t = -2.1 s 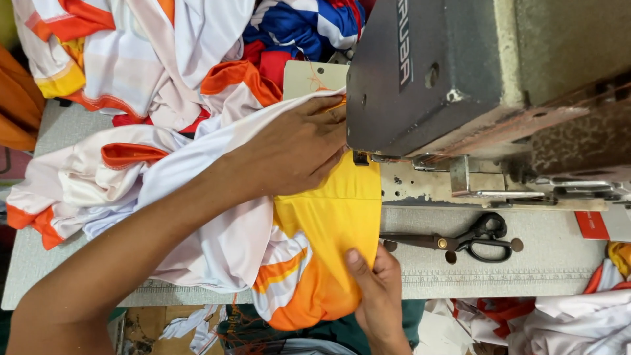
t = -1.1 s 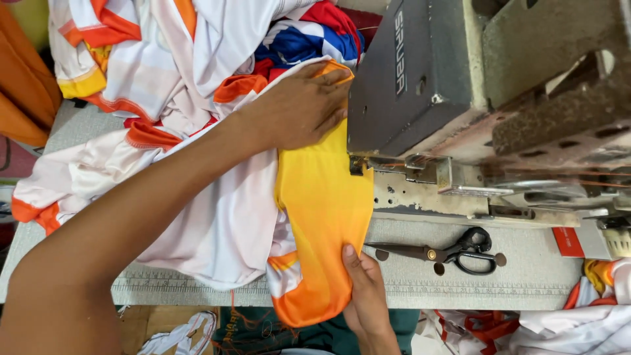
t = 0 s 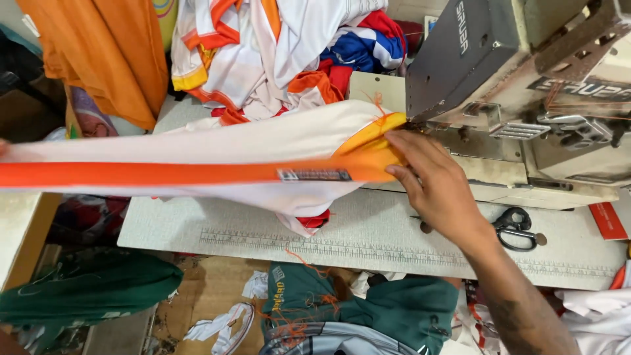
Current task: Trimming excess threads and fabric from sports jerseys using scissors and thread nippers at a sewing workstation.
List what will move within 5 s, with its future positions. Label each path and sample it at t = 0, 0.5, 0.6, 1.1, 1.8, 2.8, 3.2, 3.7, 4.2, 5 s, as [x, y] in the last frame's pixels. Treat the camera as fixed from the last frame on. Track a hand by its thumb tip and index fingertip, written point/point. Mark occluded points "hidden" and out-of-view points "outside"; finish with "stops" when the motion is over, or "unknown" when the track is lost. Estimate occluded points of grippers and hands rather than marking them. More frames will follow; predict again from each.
white, orange and yellow jersey: [266, 163] [246, 214] [265, 228] [307, 205] [310, 180] [288, 170] [274, 189] [318, 201] [320, 193] [307, 168]
right hand: [390, 167]/[388, 139] [350, 208]/[336, 198] [341, 251]/[329, 235] [411, 301]/[395, 293] [401, 234]/[391, 231] [398, 212]/[403, 207] [388, 203]/[388, 187] [377, 284]/[359, 266] [413, 289]/[392, 280] [405, 220]/[396, 210]

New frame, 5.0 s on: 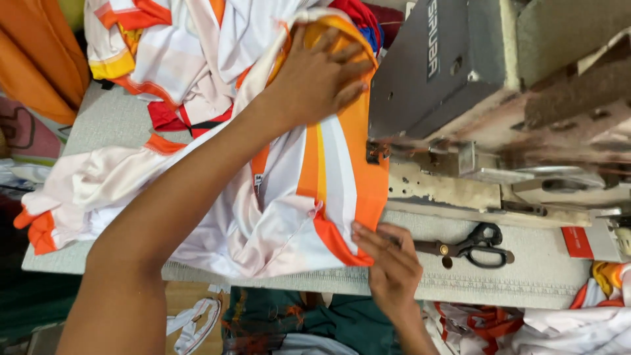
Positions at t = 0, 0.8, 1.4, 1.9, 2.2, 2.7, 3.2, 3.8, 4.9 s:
white, orange and yellow jersey: [256, 182] [175, 260] [128, 303] outside [191, 327] [265, 229] [267, 197] [264, 168] [213, 279]
left hand: [364, 84]/[370, 61] outside [64, 311]/[52, 300] outside outside [366, 172]/[361, 152] [360, 128]/[369, 102] [359, 61]/[363, 25] [242, 318]/[274, 310]
right hand: [370, 245]/[358, 236] [326, 285]/[312, 233] [216, 299]/[228, 306] [195, 319]/[209, 318] outside outside [358, 304]/[347, 296] [360, 249]/[352, 240] outside/[296, 351]

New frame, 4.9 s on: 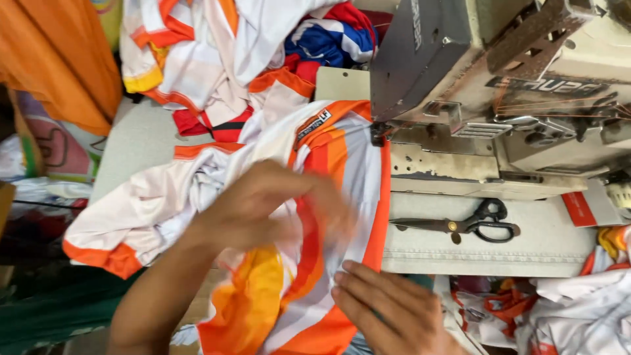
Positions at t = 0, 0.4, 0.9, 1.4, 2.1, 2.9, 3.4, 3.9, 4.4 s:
white, orange and yellow jersey: [266, 222] [283, 205] [293, 177] [293, 154] [251, 181] [282, 216] [293, 192] [287, 166] [278, 177]
left hand: [306, 217]/[320, 235] [372, 139]/[372, 121] [365, 105]/[371, 86] [358, 62]/[360, 32] [113, 243]/[118, 228] [379, 148]/[365, 146] [365, 124]/[367, 115] [360, 83]/[366, 64] [302, 233]/[293, 216]
right hand: [350, 310]/[334, 292] [384, 293]/[386, 276] [377, 247]/[364, 244] [375, 212]/[370, 204] [373, 215]/[371, 205] [376, 327]/[362, 316] [376, 263]/[362, 260] [374, 226]/[364, 219] [374, 203]/[369, 195]

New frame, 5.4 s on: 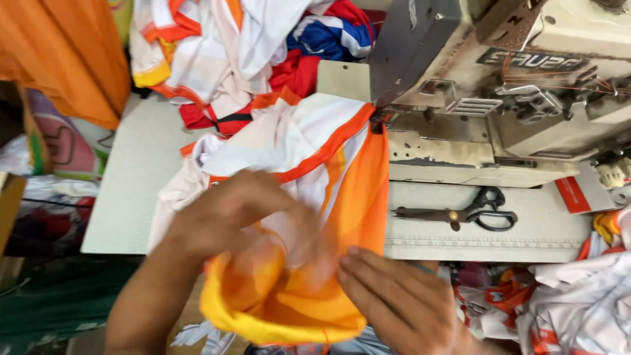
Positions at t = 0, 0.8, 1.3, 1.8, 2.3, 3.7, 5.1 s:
white, orange and yellow jersey: [291, 192] [307, 171] [301, 154] [282, 167] [283, 180] [302, 144] [286, 140]
black-handled tailor scissors: [463, 215] [463, 215] [463, 215] [463, 215] [463, 215] [463, 215] [459, 227]
left hand: [282, 245]/[300, 249] [368, 104]/[369, 94] [359, 61]/[359, 51] [313, 249]/[309, 237] [345, 306]/[335, 308] [365, 68]/[365, 47] [383, 174]/[381, 178]
right hand: [367, 303]/[342, 278] [382, 242]/[365, 240] [368, 201]/[367, 192] [378, 191]/[372, 181] [359, 293]/[346, 283] [371, 212]/[365, 206] [446, 196]/[438, 210]

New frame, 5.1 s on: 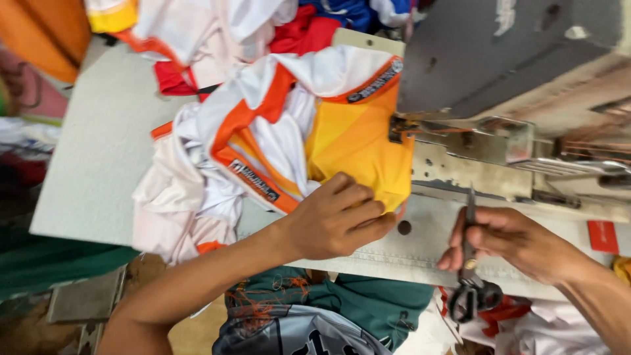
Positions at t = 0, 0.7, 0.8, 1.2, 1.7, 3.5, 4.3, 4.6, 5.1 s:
white, orange and yellow jersey: [276, 143] [274, 141] [274, 141] [275, 149] [273, 139] hidden [296, 161] [291, 155] [291, 146]
black-handled tailor scissors: [469, 264] [463, 234] [467, 247] [474, 298] [429, 287] [448, 226] stops
left hand: [395, 211]/[391, 215] [397, 271]/[396, 257] [395, 293]/[395, 289] [279, 248]/[285, 244] [359, 154]/[348, 151] unknown
right hand: [465, 234]/[451, 246] [413, 228]/[410, 216] [420, 240]/[418, 225] [482, 273]/[457, 292] [424, 257]/[426, 262] [416, 232]/[426, 206] [377, 282]/[368, 265] [375, 259]/[368, 248] [379, 230]/[373, 220]

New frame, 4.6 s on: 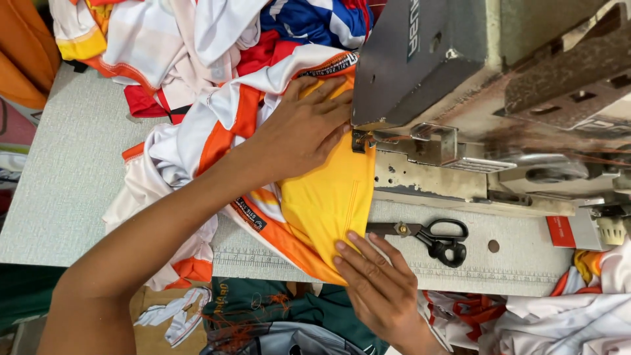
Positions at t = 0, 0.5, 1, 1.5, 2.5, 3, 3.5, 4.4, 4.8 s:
white, orange and yellow jersey: [256, 173] [257, 164] [255, 155] [258, 147] [247, 137] [247, 145] [206, 146] [192, 174] [190, 176]
black-handled tailor scissors: [412, 230] [412, 230] [412, 230] [412, 230] [412, 230] [412, 230] [412, 230] [393, 252] [392, 237]
left hand: [346, 126]/[352, 115] [354, 110]/[357, 73] [356, 91]/[355, 60] [357, 68]/[342, 53] [352, 111]/[348, 93] [337, 87]/[339, 88] outside/[222, 10] [250, 229]/[258, 239] [250, 235]/[261, 242]
right hand: [342, 271]/[334, 259] [344, 241]/[337, 232] [353, 223]/[342, 214] [361, 200]/[346, 193] unknown

